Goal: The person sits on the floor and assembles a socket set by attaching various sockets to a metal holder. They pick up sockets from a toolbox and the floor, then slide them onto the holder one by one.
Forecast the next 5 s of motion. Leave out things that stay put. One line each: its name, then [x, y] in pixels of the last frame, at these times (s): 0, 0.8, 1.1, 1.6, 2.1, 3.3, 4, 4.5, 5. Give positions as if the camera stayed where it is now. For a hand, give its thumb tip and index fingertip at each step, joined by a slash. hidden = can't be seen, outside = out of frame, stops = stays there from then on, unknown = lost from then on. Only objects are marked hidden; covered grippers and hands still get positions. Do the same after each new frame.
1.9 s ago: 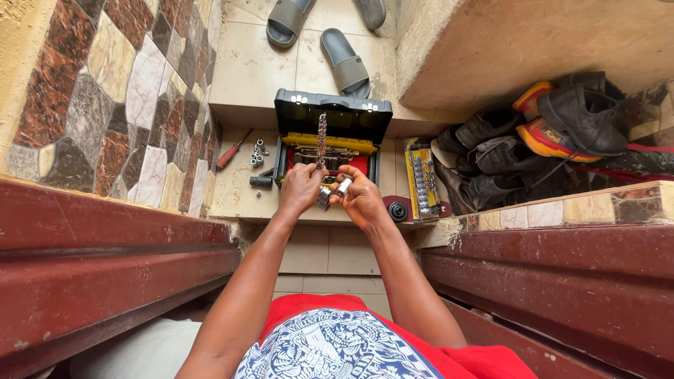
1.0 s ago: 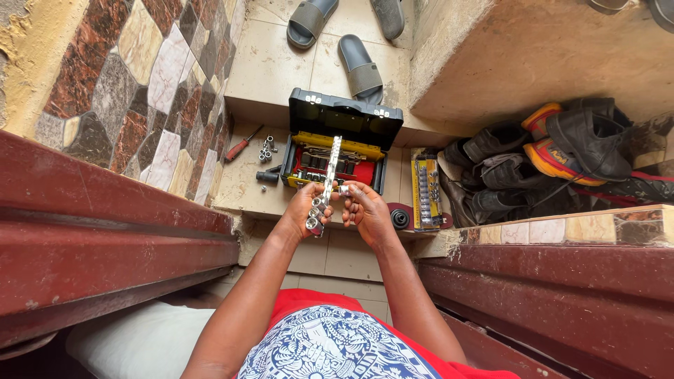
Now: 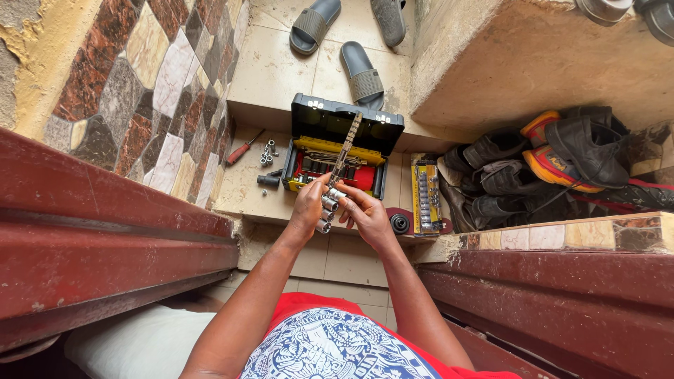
metal socket rail with sockets: [339, 171] [323, 162] [305, 167] [266, 172] [234, 208] [253, 195] [309, 188] [318, 177] [317, 179]
chrome socket: [337, 195] [332, 194] hidden hidden hidden hidden [312, 210] [319, 210] [313, 213]
chrome socket: hidden hidden hidden hidden hidden [276, 150] [321, 195] [325, 193] [320, 200]
left hand: [321, 185]/[337, 177] [333, 187]/[325, 164] [315, 192]/[299, 166] [276, 193]/[263, 174] [234, 205]/[242, 203] [251, 197]/[258, 199] [301, 199]/[310, 184] [310, 196]/[309, 181] [330, 211]/[309, 184]
right hand: [343, 201]/[338, 187] [349, 186]/[341, 178] [327, 185]/[305, 191] [288, 189]/[273, 192] [253, 173]/[259, 167] [282, 143]/[274, 141] [326, 197]/[324, 184] [331, 196]/[330, 186] [330, 201]/[328, 197]

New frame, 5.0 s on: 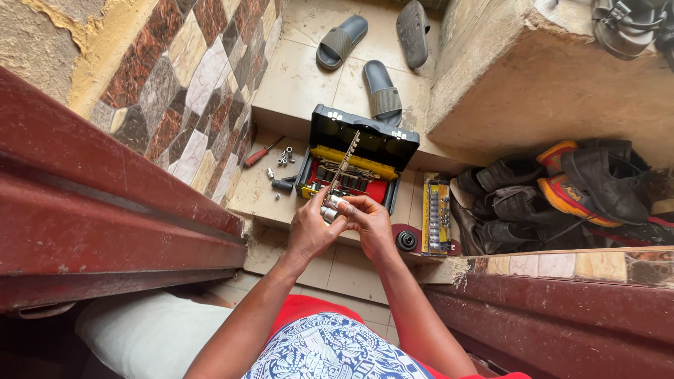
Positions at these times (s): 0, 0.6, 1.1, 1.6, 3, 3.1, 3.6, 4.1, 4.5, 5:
metal socket rail with sockets: [335, 182] [340, 178] [333, 181] [266, 213] [296, 167] [310, 169] [347, 196] [350, 199] [357, 196] [357, 191]
chrome socket: [329, 214] [328, 214] [319, 214] [267, 231] hidden hidden [338, 222] [344, 221] stops
chrome socket: [336, 202] [335, 201] [325, 201] [265, 221] hidden hidden [345, 209] [351, 208] stops
chrome socket: [270, 173] [270, 173] [270, 173] hidden hidden hidden [367, 216] [367, 200] stops
left hand: [344, 213]/[327, 186] [352, 215]/[326, 187] [337, 208]/[328, 193] [259, 209]/[274, 217] [283, 180]/[289, 177] [297, 184]/[301, 177] [342, 193]/[354, 187] [340, 198]/[352, 194] [350, 197]/[358, 188] [347, 195]/[355, 188]
right hand: [345, 204]/[343, 200] [344, 204]/[341, 202] [337, 198]/[333, 201] [296, 208]/[294, 212] [291, 176]/[290, 180] [305, 179]/[303, 182] [365, 188]/[362, 184] [380, 200]/[372, 196] [374, 200]/[365, 194] [380, 198]/[363, 187]

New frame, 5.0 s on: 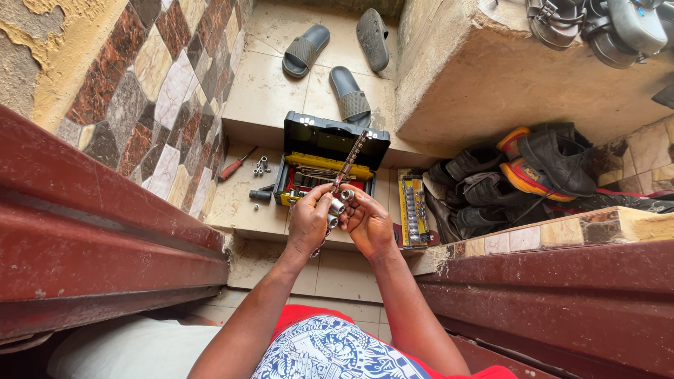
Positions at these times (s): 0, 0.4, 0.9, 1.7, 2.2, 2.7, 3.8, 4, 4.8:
metal socket rail with sockets: [338, 189] [331, 189] [330, 186] [337, 179] [331, 180] [331, 178] [245, 203] [248, 200] [236, 204]
chrome socket: [332, 221] [326, 219] [326, 215] hidden hidden hidden hidden hidden [239, 221]
chrome socket: [337, 207] [332, 203] [331, 201] hidden hidden hidden [253, 224] [255, 223] [239, 210]
chrome socket: [347, 195] [352, 192] [351, 187] hidden hidden [327, 187] [237, 193] [235, 190] [234, 197]
left hand: [329, 194]/[336, 187] [322, 190]/[332, 184] [322, 189]/[332, 181] [347, 202]/[330, 173] [338, 198]/[325, 175] [335, 195]/[321, 170] [237, 206]/[247, 200] [239, 205]/[247, 199] [228, 193]/[243, 196]
right hand: [361, 193]/[344, 185] [349, 199]/[350, 183] [350, 193]/[346, 182] [336, 191]/[332, 187] [332, 192]/[328, 186] [331, 192]/[327, 180] [246, 198]/[248, 194] [245, 195]/[248, 189] [259, 188]/[258, 188]

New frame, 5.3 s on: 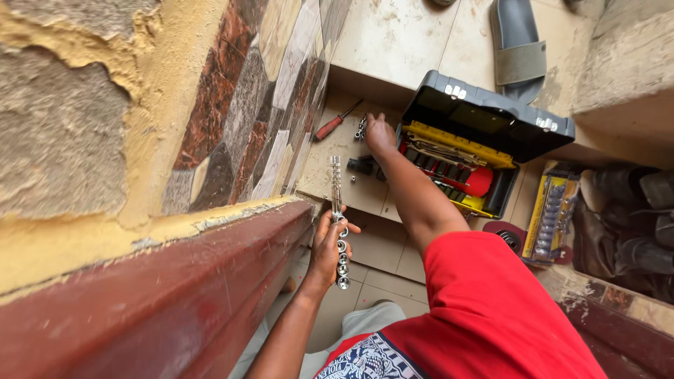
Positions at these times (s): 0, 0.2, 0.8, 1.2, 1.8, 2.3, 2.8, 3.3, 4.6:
metal socket rail with sockets: [339, 221] [336, 225] [362, 252] [357, 259] [325, 218] [330, 213] [328, 212] [328, 210] [339, 210]
chrome socket: [342, 246] [340, 248] [361, 281] [358, 286] [346, 257] [338, 237] [336, 236] [336, 233] hidden
chrome socket: [343, 232] [340, 234] [365, 265] [361, 270] hidden hidden hidden hidden hidden
long chrome socket: hidden hidden [406, 251] [376, 230] [380, 166] [383, 121] stops
chrome socket: hidden hidden hidden hidden hidden [362, 139] [361, 143] [348, 149] [344, 202]
left hand: [341, 220]/[343, 208] [339, 222]/[342, 212] [354, 244]/[370, 235] [360, 254]/[366, 247] [331, 214]/[332, 212] [336, 212]/[337, 206] [335, 212]/[334, 204] [335, 208]/[333, 199] [338, 209]/[341, 196]
right hand: [371, 125]/[369, 116] [376, 124]/[376, 121] [415, 233]/[401, 220] [380, 213]/[378, 211] [380, 123]/[382, 129] [360, 187]/[361, 179] [356, 153]/[358, 147] [357, 149]/[348, 144] [350, 203]/[345, 199]

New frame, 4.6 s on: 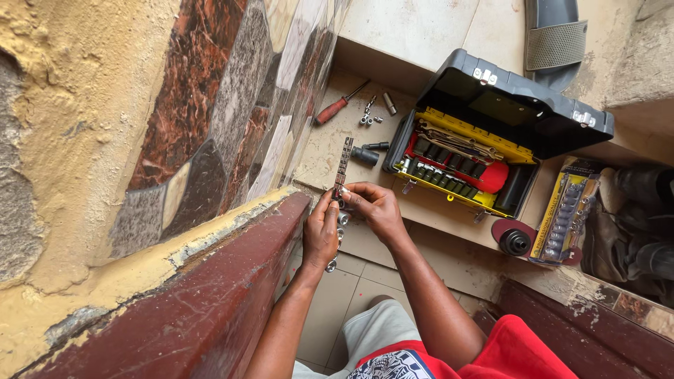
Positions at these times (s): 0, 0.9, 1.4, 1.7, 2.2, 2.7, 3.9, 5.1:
metal socket rail with sockets: [337, 202] [327, 199] [337, 200] [335, 201] [340, 201] [334, 200] [347, 195] [344, 190]
small chrome socket: hidden hidden hidden hidden hidden [375, 194] [375, 207] [359, 221]
chrome socket: [342, 193] [355, 201] [359, 193] [357, 195] [365, 195] [342, 202] [351, 207] [346, 203]
left hand: [336, 201]/[339, 186] [330, 202]/[339, 196] [334, 203]/[348, 193] [347, 207]/[350, 200] stops
right hand: [349, 195]/[344, 189] [369, 191]/[357, 190] [376, 184]/[363, 181] [367, 195]/[358, 188] [378, 187]/[371, 182] [384, 194]/[380, 183] [359, 203]/[358, 203] [342, 219]/[346, 218]

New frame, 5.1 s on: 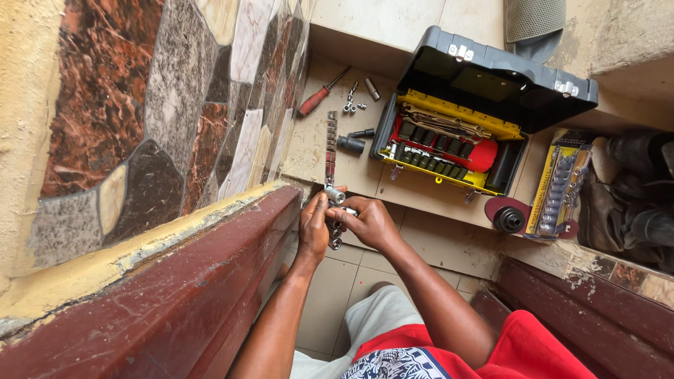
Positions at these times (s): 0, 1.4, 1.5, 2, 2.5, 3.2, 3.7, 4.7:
metal socket rail with sockets: [331, 181] [340, 193] [340, 186] [348, 186] [341, 185] [344, 181] [346, 185] [356, 194]
small chrome socket: [349, 212] hidden hidden [368, 200] [368, 202] [367, 205] [367, 211] hidden
chrome socket: [335, 195] [352, 198] [360, 190] [353, 193] [363, 178] [349, 198] [345, 203] [353, 213]
left hand: [320, 192]/[342, 189] [330, 191]/[347, 190] [330, 192]/[348, 189] [342, 202]/[343, 181] [334, 195]/[344, 182] [335, 207]/[337, 175] [343, 213]/[341, 179] [361, 222]/[346, 192]
right hand: [331, 211]/[336, 210] [359, 197]/[353, 200] [364, 194]/[358, 199] [352, 197]/[355, 194] [367, 185]/[363, 183] [348, 205]/[352, 199] [348, 205]/[347, 209] [368, 203]/[354, 215]

